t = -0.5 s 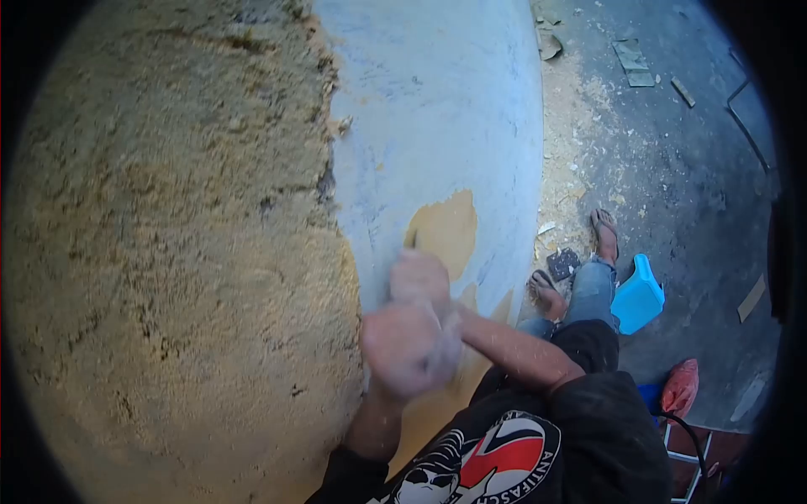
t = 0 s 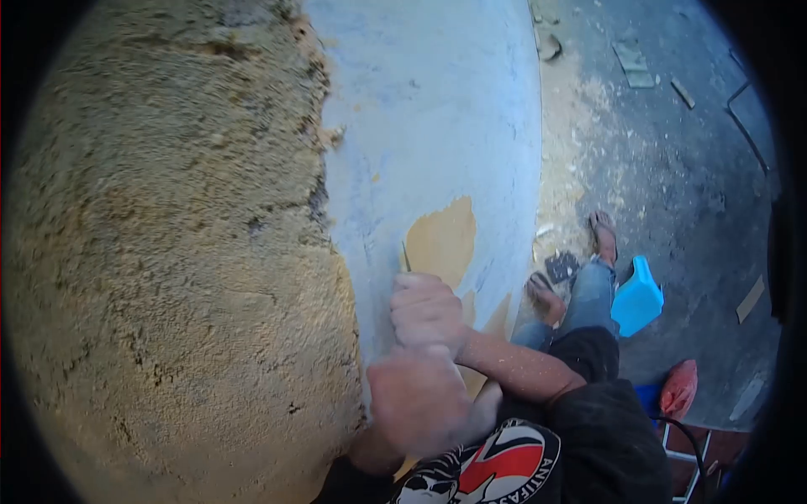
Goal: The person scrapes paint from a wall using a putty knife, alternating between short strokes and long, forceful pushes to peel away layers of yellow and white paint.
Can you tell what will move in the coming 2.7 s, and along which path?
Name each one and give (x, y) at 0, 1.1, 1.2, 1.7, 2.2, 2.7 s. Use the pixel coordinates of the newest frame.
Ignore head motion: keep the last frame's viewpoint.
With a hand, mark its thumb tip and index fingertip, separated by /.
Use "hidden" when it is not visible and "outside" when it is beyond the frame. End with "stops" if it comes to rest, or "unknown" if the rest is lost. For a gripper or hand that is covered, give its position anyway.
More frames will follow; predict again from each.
metal putty knife: (402, 265) (428, 242) (426, 251) (396, 337) (394, 320) (398, 327)
left hand: (460, 352)/(442, 382) (481, 341)/(459, 360) (483, 354)/(461, 370) (454, 466)/(432, 470) (459, 454)/(441, 447) (442, 407)/(432, 423)
right hand: (394, 339)/(415, 328) (404, 314)/(422, 314) (406, 327)/(423, 325) (370, 401)/(392, 393) (376, 403)/(397, 387) (383, 394)/(404, 384)

